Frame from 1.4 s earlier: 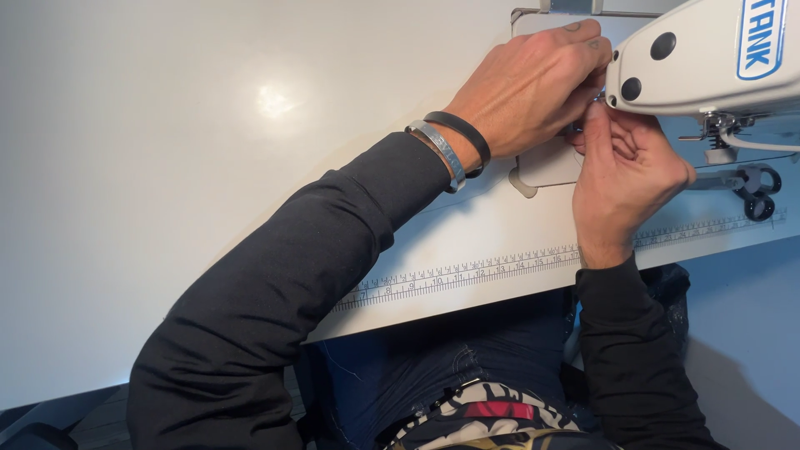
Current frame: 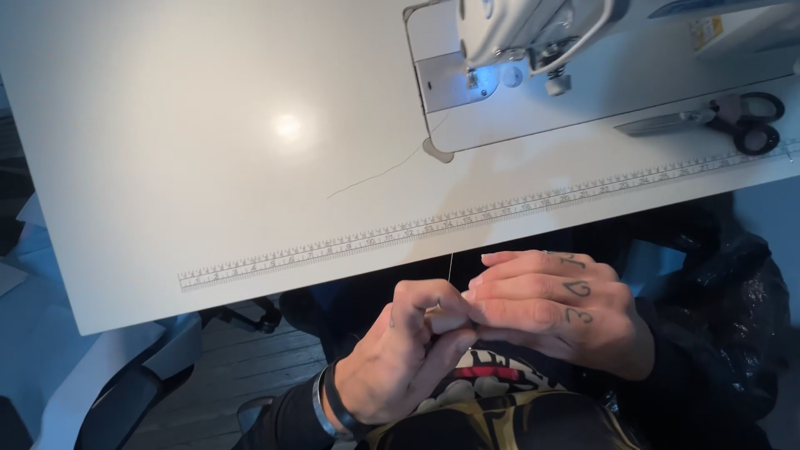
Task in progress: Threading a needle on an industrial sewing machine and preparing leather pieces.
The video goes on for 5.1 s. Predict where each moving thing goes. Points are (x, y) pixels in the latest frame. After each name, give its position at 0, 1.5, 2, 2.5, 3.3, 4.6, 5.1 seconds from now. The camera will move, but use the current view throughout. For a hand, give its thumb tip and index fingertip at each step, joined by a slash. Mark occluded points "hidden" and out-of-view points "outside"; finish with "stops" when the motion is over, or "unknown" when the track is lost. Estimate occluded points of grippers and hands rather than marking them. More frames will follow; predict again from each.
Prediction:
black-handled scissors: (710, 117) (700, 109) (542, 310) (490, 291) (713, 119) stops
thin needle thread: (451, 265) (409, 269) (432, 226) (424, 215) (422, 231) (445, 201) (435, 199)
left hand: (464, 333)/(450, 301) (447, 301)/(444, 301) (445, 271)/(442, 269) (441, 267)/(435, 260) (455, 322)/(449, 309) (440, 100)/(435, 82) (429, 112)/(428, 99)
right hand: (473, 337)/(474, 303) (741, 147)/(740, 117) (584, 335)/(549, 319) (512, 364)/(530, 328) (548, 241)/(538, 188) (509, 128)/(511, 108) (479, 128)/(472, 100)

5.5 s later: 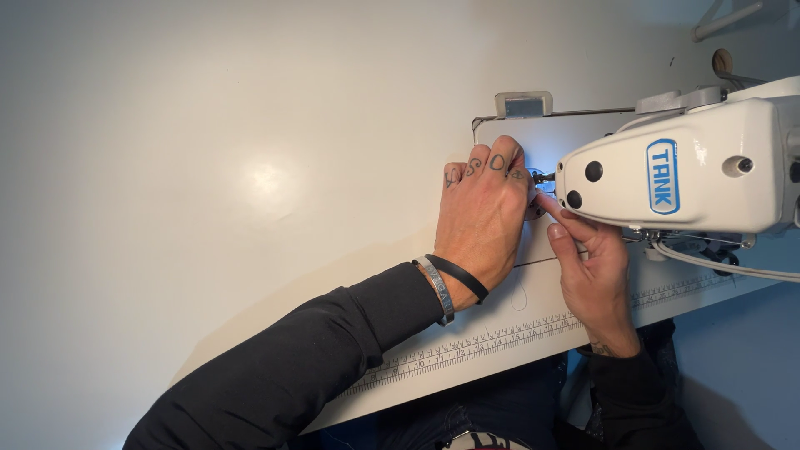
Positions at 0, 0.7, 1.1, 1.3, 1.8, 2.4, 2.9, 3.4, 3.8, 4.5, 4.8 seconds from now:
thin needle thread: (521, 301) (522, 300) (520, 301) (520, 299) (521, 298) (522, 297) (525, 294) (522, 290) (501, 285) stops
left hand: (517, 209)/(516, 196) (519, 210)/(517, 200) (517, 209)/(517, 199) (518, 208)/(518, 196) (516, 208)/(517, 200) (517, 200)/(515, 189) (522, 195)/(522, 183) (514, 195)/(517, 183) (501, 193)/(511, 176) (490, 186)/(496, 176) (487, 190)/(491, 177)
right hand: (549, 226)/(543, 200) (553, 226)/(547, 201) (552, 225)/(546, 199) (551, 225)/(544, 199) (552, 224)/(544, 199) (559, 220)/(553, 193) (554, 214)/(547, 205) (543, 206)/(559, 185) (526, 195)/(532, 187) (545, 188)/(545, 188) (540, 191)/(540, 190)

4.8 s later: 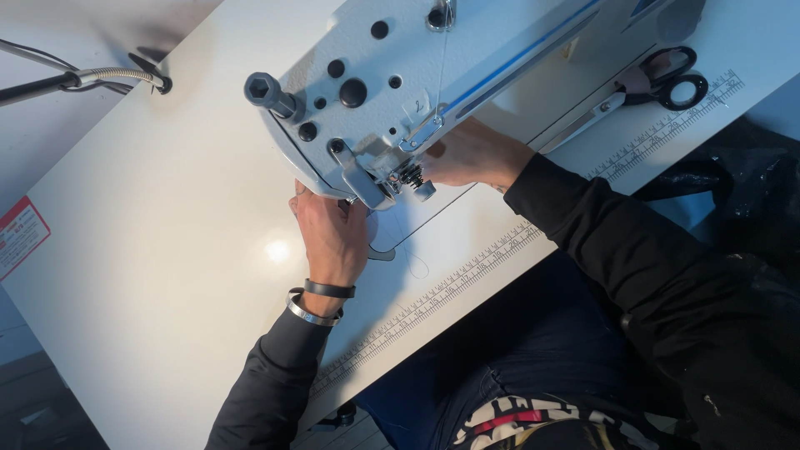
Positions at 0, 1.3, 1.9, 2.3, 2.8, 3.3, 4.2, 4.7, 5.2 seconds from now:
thin needle thread: (420, 269) (511, 312) (420, 253) (418, 261) (406, 261) (319, 254) hidden hidden hidden
blue, white and black leather piece: hidden hidden hidden hidden hidden hidden hidden (662, 242) (629, 240)
left hand: (361, 201)/(355, 190) (373, 307)/(367, 268) (439, 328)/(453, 296) (428, 337)/(438, 315) (399, 347)/(412, 329) (259, 307)/(256, 299) (311, 191)/(266, 142) unknown
right hand: (432, 163)/(433, 162) (545, 327)/(541, 324) (495, 340)/(478, 333) (426, 202)/(392, 203) (422, 201)/(384, 204) (427, 212)/(384, 205) (443, 290)/(402, 281) (795, 278)/(794, 265) (627, 265)/(631, 267)

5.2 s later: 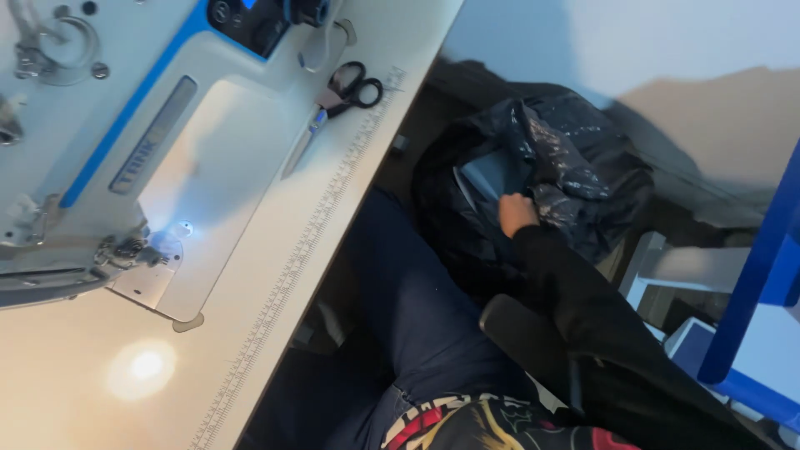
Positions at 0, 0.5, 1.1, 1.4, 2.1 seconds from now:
blue, white and black leather piece: (488, 181) (565, 92) (424, 277) outside outside
right hand: (501, 201)/(506, 201) (657, 103)/(651, 108) (636, 66)/(586, 72) (455, 183)/(383, 206) outside/(296, 446)

